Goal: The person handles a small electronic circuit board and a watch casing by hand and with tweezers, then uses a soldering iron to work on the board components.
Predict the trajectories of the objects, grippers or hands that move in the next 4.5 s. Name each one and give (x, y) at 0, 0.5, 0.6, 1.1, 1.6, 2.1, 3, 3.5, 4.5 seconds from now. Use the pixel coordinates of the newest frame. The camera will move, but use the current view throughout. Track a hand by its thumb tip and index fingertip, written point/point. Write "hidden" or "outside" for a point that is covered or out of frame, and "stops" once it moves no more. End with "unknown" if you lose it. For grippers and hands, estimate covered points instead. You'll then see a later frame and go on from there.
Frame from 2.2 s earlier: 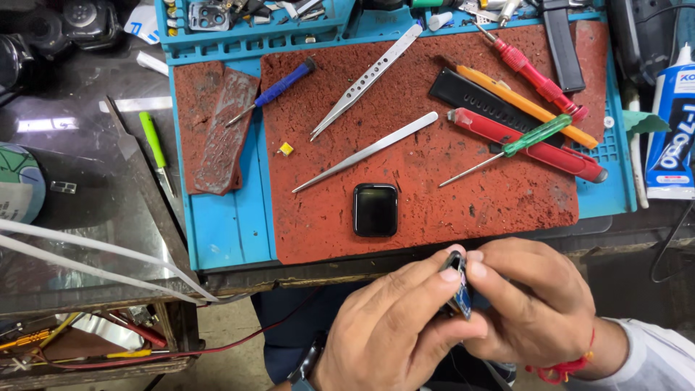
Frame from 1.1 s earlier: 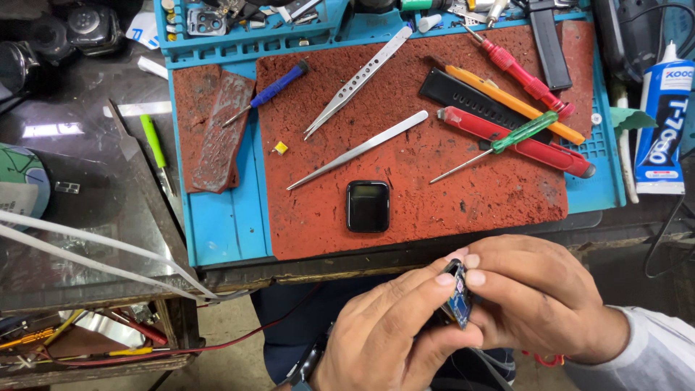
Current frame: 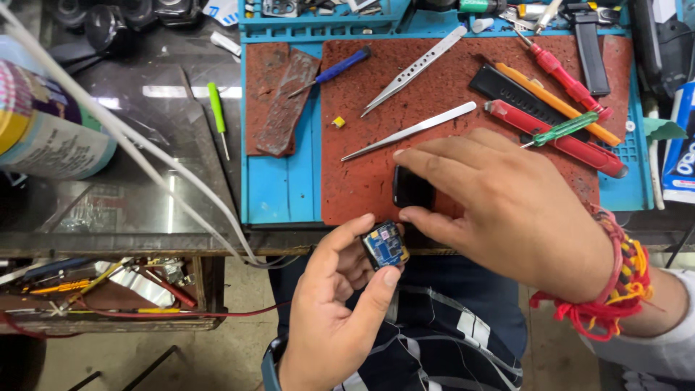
small blue circuit board module: (384, 245) (411, 250) (419, 250) (445, 223) (447, 194) (441, 185) (457, 181) (466, 186) (461, 171)
black smartwatch screen casing: (413, 187) (506, 206) (506, 225) (511, 232) (524, 172) (525, 173) (497, 197) (497, 207) (487, 200)
left hand: (388, 276)/(369, 220) (416, 281)/(406, 220) (427, 282)/(414, 217) (461, 262)/(437, 177) (452, 224)/(446, 149) (440, 199)/(447, 152) (478, 208)/(470, 142) (478, 210)/(475, 147) (469, 200)/(467, 136)
right hand: (407, 217)/(400, 154) (533, 218)/(501, 146) (535, 237)/(499, 162) (534, 260)/(514, 189) (563, 179)/(528, 129) (535, 209)/(527, 127) (489, 236)/(535, 156) (485, 244)/(565, 180) (472, 236)/(542, 199)

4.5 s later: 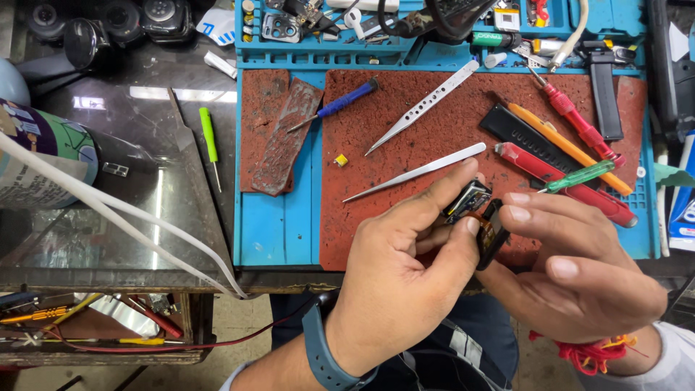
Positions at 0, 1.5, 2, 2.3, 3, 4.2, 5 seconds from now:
small blue circuit board module: (467, 202) (470, 198) (477, 195) (474, 197) (459, 193) (446, 196) hidden
black smartwatch screen casing: (492, 232) (492, 227) (492, 227) (490, 225) (479, 211) (466, 198) (447, 196)
left hand: (475, 232)/(475, 167) (473, 218)/(480, 167) (469, 218)/(477, 165) (469, 216)/(481, 169) (462, 211)/(468, 167) (445, 224)/(460, 155) (416, 194)/(459, 168)
right hand: (474, 263)/(548, 240) (462, 262)/(534, 227) (459, 248)/(543, 233) (454, 246)/(541, 231) (449, 231)/(543, 218) (458, 234)/(482, 191) (480, 225)/(492, 187)

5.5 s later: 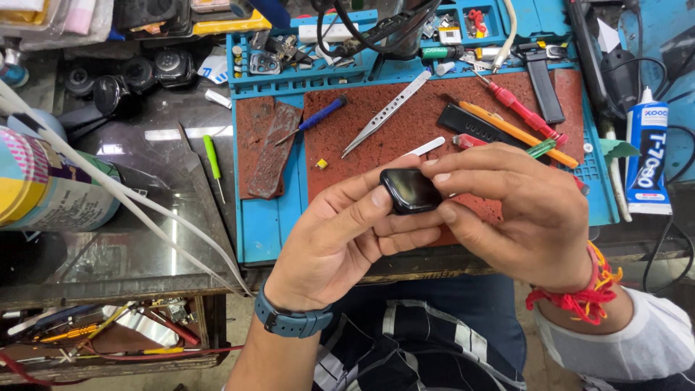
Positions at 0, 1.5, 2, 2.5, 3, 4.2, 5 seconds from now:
small blue circuit board module: hidden (432, 230) (443, 230) (441, 230) (421, 215) (410, 210) hidden
black smartwatch screen casing: (410, 189) (450, 239) (470, 240) (457, 241) (436, 209) (411, 190) (402, 204)
translucent green-handled screwdriver: (534, 151) (534, 151) (534, 151) (534, 151) (534, 151) (507, 171) (462, 124)
left hand: (377, 190)/(416, 164) (430, 253)/(449, 198) (439, 261)/(449, 192) (439, 263)/(451, 199) (409, 210)/(433, 177) (378, 198)/(413, 171) (373, 213)/(403, 174)
right hand: (444, 206)/(444, 179) (458, 265)/(449, 207) (466, 253)/(481, 215) (463, 258)/(466, 222) (460, 227)/(441, 192) (535, 180)/(529, 154) (469, 156)/(466, 132)

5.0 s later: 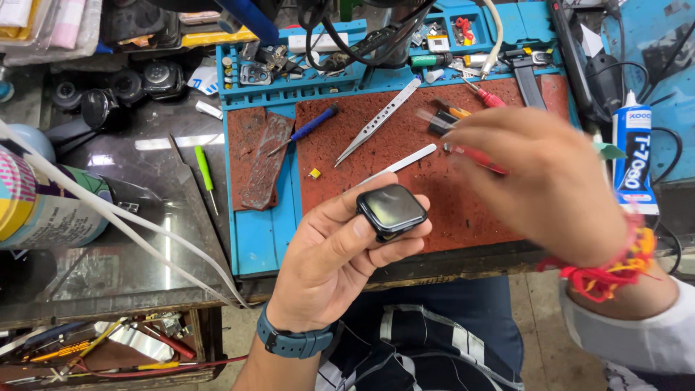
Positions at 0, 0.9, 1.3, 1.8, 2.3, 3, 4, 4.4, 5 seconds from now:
black smartwatch screen casing: (392, 209) (404, 258) (381, 208) (381, 203) (384, 203) (385, 202) (387, 205) stops
plain steel tweezers: (391, 168) (505, 187) (556, 214) (493, 277) (481, 272) (478, 275) stops
translucent green-handled screwdriver: (450, 127) (466, 137) stops
left hand: (363, 219)/(392, 179) (378, 281)/(403, 215) (352, 226)/(380, 178) (356, 216)/(379, 174) (360, 217)/(383, 174) (360, 219)/(384, 174) (363, 221)/(385, 175) stops
right hand: (458, 159)/(453, 135) (530, 189)/(549, 158) (477, 207)/(499, 207) (434, 253)/(471, 259) (426, 243)/(462, 253) (425, 243)/(462, 255) (423, 249)/(462, 259) stops

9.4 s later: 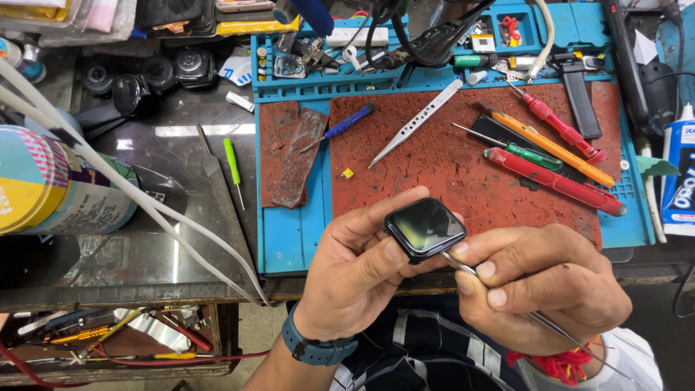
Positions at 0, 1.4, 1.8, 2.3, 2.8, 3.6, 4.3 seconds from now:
small blue circuit board module: hidden hidden hidden (469, 254) (469, 263) (463, 263) (473, 288)
black smartwatch screen casing: hidden (429, 233) (455, 242) (479, 243) (484, 247) (469, 238) (476, 256)
plain steel tweezers: (532, 315) (541, 318) (616, 333) (569, 309) (585, 311) (546, 330) (546, 333)
right hand: (456, 274)/(500, 289) (463, 283)/(510, 292) (555, 253)/(549, 242) (483, 277)/(490, 218) (500, 276)/(492, 224) (481, 274)/(486, 255) (481, 288)/(488, 271)

